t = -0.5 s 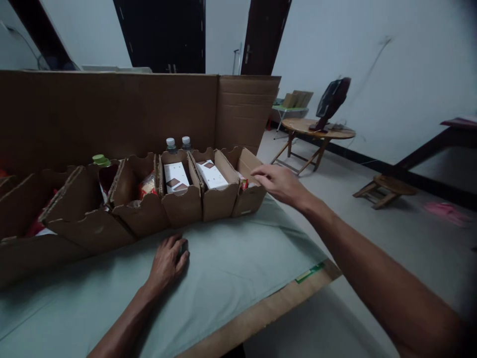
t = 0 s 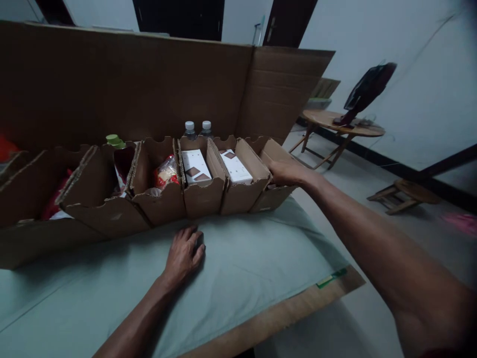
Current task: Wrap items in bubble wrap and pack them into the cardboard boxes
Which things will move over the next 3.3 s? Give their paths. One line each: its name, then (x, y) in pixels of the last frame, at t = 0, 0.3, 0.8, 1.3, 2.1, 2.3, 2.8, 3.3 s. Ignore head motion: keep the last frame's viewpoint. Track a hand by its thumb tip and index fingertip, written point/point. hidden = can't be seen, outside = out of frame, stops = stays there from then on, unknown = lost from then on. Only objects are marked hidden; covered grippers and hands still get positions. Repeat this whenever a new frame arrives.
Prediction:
small clear bubble wrap sheet: hidden hidden (274, 210) (191, 295) (153, 332) (161, 320) (166, 311) (165, 301)
left hand: (200, 244)/(202, 234) (200, 243)/(202, 234) (199, 245)/(198, 227) (192, 294)/(184, 256) (137, 338)/(143, 320) (138, 335)/(139, 326) (122, 337)/(125, 316) (121, 324)/(120, 291)

